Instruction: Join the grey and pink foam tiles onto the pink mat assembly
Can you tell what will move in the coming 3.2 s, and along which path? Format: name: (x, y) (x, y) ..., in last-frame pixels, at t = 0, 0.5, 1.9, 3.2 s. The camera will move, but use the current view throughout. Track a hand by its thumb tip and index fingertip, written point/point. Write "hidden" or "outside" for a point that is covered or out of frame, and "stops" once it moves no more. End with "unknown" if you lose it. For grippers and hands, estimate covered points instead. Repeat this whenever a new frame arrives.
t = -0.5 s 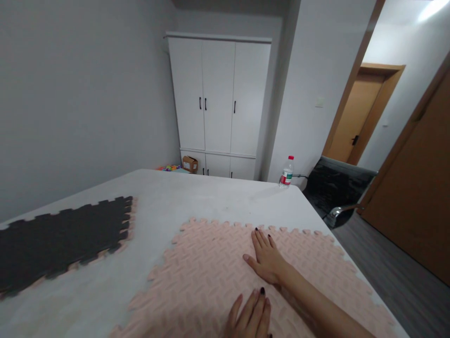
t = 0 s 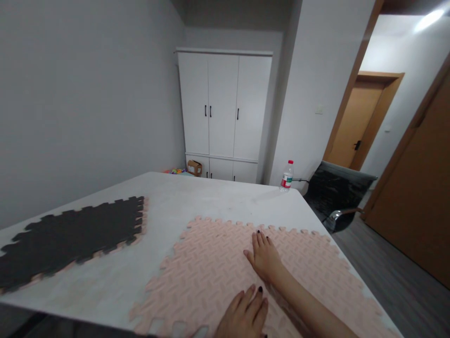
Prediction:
grey foam tile: (81, 235) hidden (286, 210) (286, 209)
right hand: (245, 249)/(254, 234) (255, 245)/(253, 237) (318, 223)/(318, 218) (312, 225)/(316, 222)

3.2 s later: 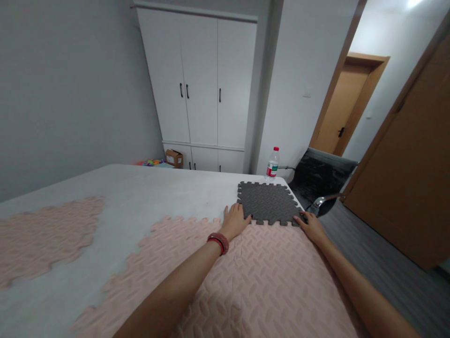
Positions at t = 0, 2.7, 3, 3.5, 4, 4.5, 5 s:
pink foam tile: (44, 237) (80, 200) (203, 196) (207, 198) stops
left hand: (250, 216)/(244, 206) (81, 213)/(70, 222) (161, 204)/(162, 201) (175, 207)/(173, 204) (191, 206)/(187, 195) unknown

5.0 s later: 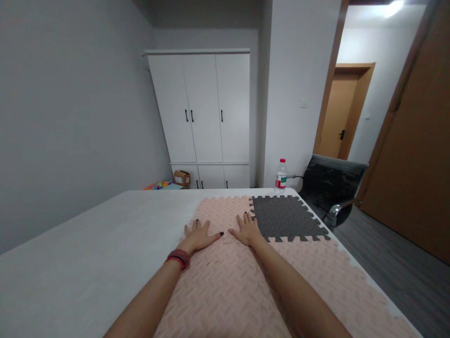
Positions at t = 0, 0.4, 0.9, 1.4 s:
left hand: (220, 234)/(209, 221) (229, 238)/(213, 219) stops
right hand: (230, 228)/(239, 215) (235, 217)/(240, 211) (241, 206)/(247, 200) (241, 217)/(248, 209)

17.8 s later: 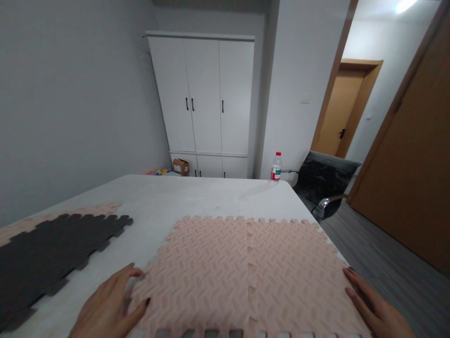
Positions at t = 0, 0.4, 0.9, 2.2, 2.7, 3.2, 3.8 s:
grey foam tile: (53, 252) (53, 252) (53, 252) hidden (165, 178) (278, 202) (276, 202)
left hand: (145, 295)/(141, 273) (243, 303)/(251, 276) (247, 303)/(256, 276) unknown
right hand: (351, 295)/(346, 274) (285, 239)/(283, 220) (237, 241)/(245, 227) (236, 253)/(244, 234) (284, 207)/(268, 209) (316, 203)/(313, 205) (308, 213)/(312, 211)

